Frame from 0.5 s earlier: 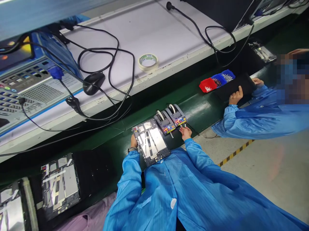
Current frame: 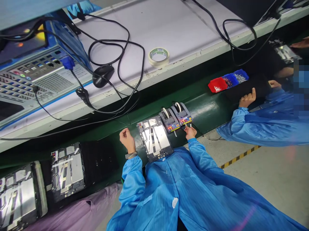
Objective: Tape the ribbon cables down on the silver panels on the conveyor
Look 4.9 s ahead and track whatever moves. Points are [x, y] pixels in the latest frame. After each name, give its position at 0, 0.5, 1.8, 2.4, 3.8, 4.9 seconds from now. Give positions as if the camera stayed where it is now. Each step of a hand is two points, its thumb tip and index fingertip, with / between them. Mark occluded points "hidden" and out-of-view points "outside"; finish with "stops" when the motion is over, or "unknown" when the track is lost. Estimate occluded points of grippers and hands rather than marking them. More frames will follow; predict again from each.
strip of white tape: [191, 126] [189, 113] [153, 103] [152, 110] [152, 105] [157, 108]
strip of white tape: [186, 126] [181, 117] [153, 121] stops
left hand: [128, 129]/[129, 128] [159, 124]/[159, 123] [157, 122]/[153, 117] [159, 123]/[151, 117] stops
right hand: [186, 125]/[191, 127] [178, 122]/[188, 116] [160, 121]/[154, 104] [161, 122]/[153, 112] [158, 124]/[152, 107] [159, 124]/[157, 109]

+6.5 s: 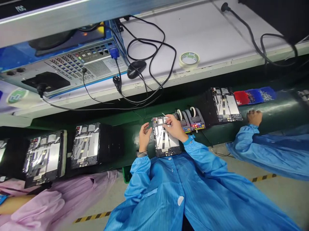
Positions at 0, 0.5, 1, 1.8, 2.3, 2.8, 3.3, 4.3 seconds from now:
strip of white tape: [164, 116] [151, 115] [152, 117] [155, 124] stops
left hand: [152, 128]/[149, 123] [155, 126]/[152, 123] [156, 124]/[152, 122] [155, 125]/[155, 120] [155, 125]/[156, 121] stops
right hand: [165, 125]/[166, 117] [157, 123]/[151, 116] [159, 124]/[153, 117] [161, 128]/[156, 125] [162, 127]/[156, 125] [163, 127]/[157, 125] [163, 126]/[157, 125] [160, 129]/[156, 125]

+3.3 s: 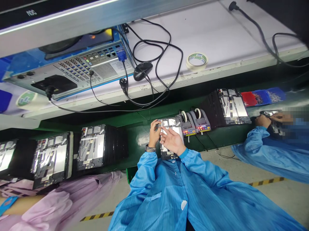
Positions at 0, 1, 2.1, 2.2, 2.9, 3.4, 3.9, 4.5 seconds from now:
strip of white tape: hidden [189, 139] [189, 139] [189, 139] [186, 136] [161, 129] stops
left hand: [160, 127]/[161, 123] [160, 126]/[162, 124] [163, 126]/[162, 123] [163, 125]/[162, 123] [156, 132]/[156, 129] [158, 129]/[157, 128] stops
right hand: [169, 128]/[162, 127] [166, 131]/[162, 127] [198, 135]/[197, 136] [193, 137]/[194, 139] [184, 136]/[185, 138] [165, 131]/[167, 132] stops

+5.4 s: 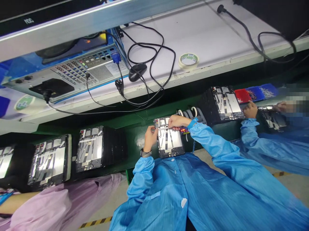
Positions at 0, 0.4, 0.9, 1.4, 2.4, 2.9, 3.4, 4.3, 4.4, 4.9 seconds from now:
silver panel with ribbon cables: [169, 137] [169, 137] [169, 137] [169, 137] [169, 137] [156, 142] [135, 147] [137, 142] stops
strip of white tape: hidden hidden hidden hidden hidden [183, 139] [183, 139] [192, 135] [190, 135] [160, 127]
left hand: [158, 129]/[156, 127] [169, 141]/[170, 133] [173, 144]/[173, 134] [173, 144]/[173, 134] [166, 139]/[160, 129] [145, 146]/[142, 141] [127, 148]/[126, 147] [155, 124]/[155, 122] [155, 126]/[155, 124] [156, 129]/[156, 126]
right hand: [169, 129]/[172, 129] [170, 128]/[173, 129] [171, 128]/[174, 131] [172, 128]/[173, 130] [182, 135]/[182, 131] [168, 152]/[166, 136] [170, 149]/[166, 143] [190, 136]/[191, 139] [190, 136]/[190, 139] [163, 130]/[164, 131]

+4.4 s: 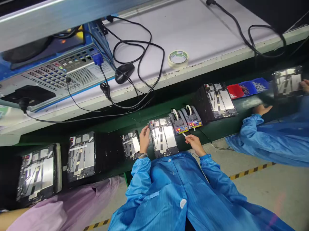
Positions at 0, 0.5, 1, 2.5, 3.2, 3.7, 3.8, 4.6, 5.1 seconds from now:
strip of white tape: [184, 135] [153, 129] [154, 129] [159, 129] [160, 129] [160, 129] [160, 129] [160, 129] hidden
left hand: [149, 128]/[149, 126] [150, 131]/[150, 128] [152, 131]/[150, 128] [155, 134]/[153, 129] [168, 144]/[170, 135] [168, 144]/[169, 135] [168, 143]/[169, 135] [161, 140]/[158, 131] [161, 138]/[156, 131]
right hand: [185, 136]/[185, 138] [157, 131]/[158, 132] [157, 131]/[158, 133] [165, 129]/[166, 131] [165, 128]/[166, 130] [165, 128]/[166, 130] [165, 128]/[166, 129] [162, 129]/[170, 126] [197, 129]/[198, 132]

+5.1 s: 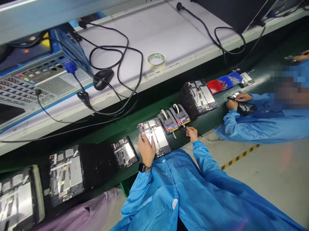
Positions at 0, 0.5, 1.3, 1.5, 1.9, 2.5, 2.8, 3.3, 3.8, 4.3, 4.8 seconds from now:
strip of white tape: [184, 126] [188, 128] [188, 126] [177, 117] [164, 110] [187, 118] [186, 119] [190, 119] [173, 111] [155, 106] [149, 109]
strip of white tape: hidden hidden [183, 130] [172, 124] [159, 120] hidden hidden hidden hidden hidden hidden
left hand: [152, 140]/[145, 134] [141, 134]/[139, 133] [152, 128]/[146, 124] [161, 124]/[154, 118] [156, 123]/[153, 119] stops
right hand: [185, 126]/[187, 129] [186, 127]/[188, 128] [184, 130]/[189, 127] [173, 125]/[178, 120] [160, 120]/[165, 112] [182, 127]/[186, 118] [181, 128]/[186, 119] [183, 126]/[188, 118] [168, 122]/[173, 111] [158, 122]/[155, 106] [158, 122]/[150, 109]

